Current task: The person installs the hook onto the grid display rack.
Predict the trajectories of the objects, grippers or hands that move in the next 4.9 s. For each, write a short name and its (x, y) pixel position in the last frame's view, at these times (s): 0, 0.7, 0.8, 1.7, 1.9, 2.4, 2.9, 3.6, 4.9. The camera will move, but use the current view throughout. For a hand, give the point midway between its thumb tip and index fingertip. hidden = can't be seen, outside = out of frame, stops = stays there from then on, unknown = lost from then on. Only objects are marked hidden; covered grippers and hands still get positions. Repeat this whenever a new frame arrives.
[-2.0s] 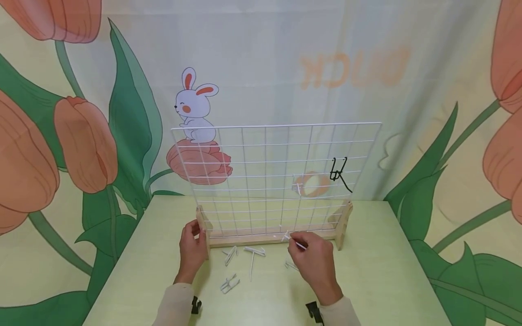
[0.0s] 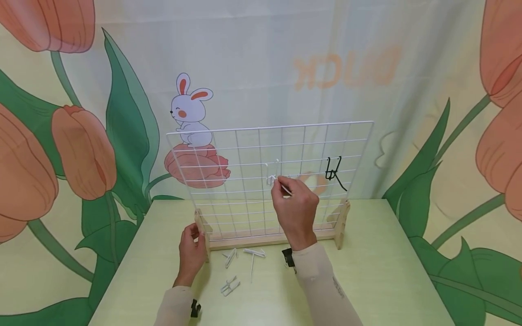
right hand: (276, 178) (274, 175) (274, 175) (273, 179) (274, 182) (276, 192) (280, 215) (293, 234) (294, 260)

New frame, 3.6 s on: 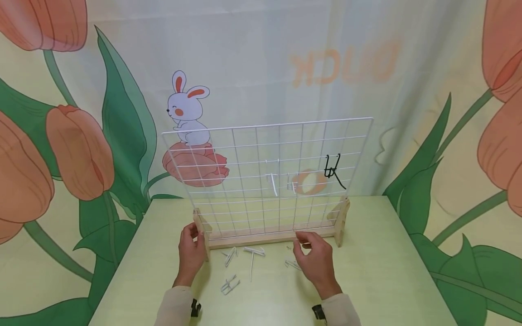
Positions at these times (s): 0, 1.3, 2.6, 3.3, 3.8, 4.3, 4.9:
right hand: (292, 233) (294, 258) (298, 252) (294, 255) (293, 256) (294, 255) (296, 253)

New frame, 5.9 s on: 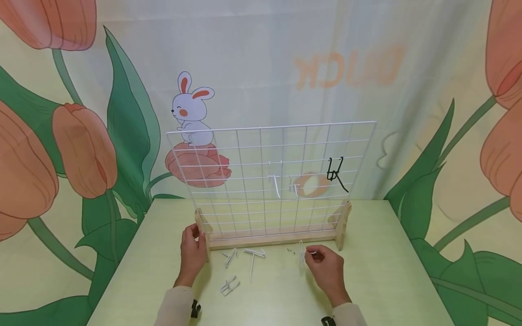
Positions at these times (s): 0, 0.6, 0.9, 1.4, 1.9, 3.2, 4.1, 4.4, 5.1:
white short metal hook: (303, 256) (304, 245) (304, 237) (304, 226) (289, 211) (247, 174) (231, 158) (233, 155) (233, 163)
right hand: (303, 244) (304, 236) (305, 231) (303, 221) (291, 208) (247, 175) (232, 158) (231, 159) (230, 165)

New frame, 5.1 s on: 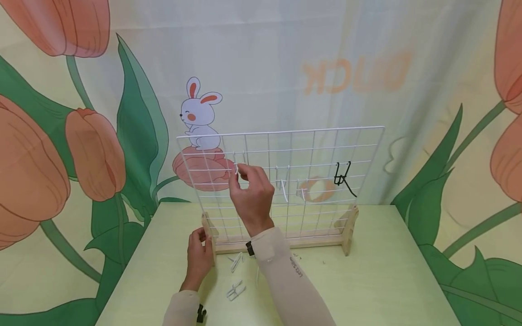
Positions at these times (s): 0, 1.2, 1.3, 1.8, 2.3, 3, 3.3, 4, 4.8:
right hand: (238, 168) (260, 213) (261, 219) (263, 242) (258, 257) (259, 259) (260, 260) (264, 262) (264, 262)

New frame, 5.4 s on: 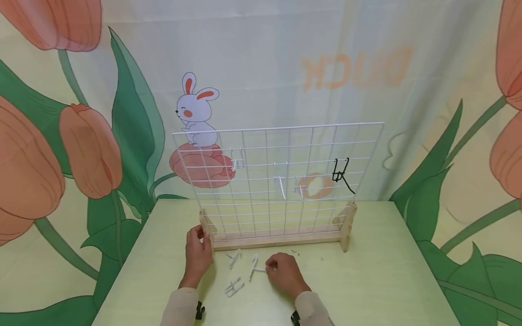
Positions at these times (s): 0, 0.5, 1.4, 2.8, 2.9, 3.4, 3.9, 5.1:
white long metal hook: (256, 268) (256, 269) (256, 270) (258, 266) (258, 265) (258, 257) (256, 240) (262, 208)
right hand: (265, 258) (267, 261) (267, 263) (268, 255) (269, 254) (268, 246) (266, 234) (269, 210)

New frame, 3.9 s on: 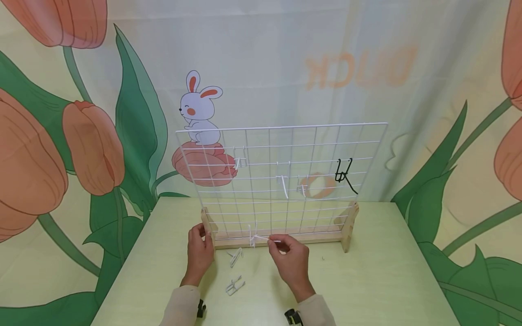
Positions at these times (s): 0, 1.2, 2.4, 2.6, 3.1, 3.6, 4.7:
white long metal hook: (258, 239) (264, 208) stops
right hand: (268, 234) (271, 209) (265, 209) (264, 210) (263, 212) (266, 217) (257, 250)

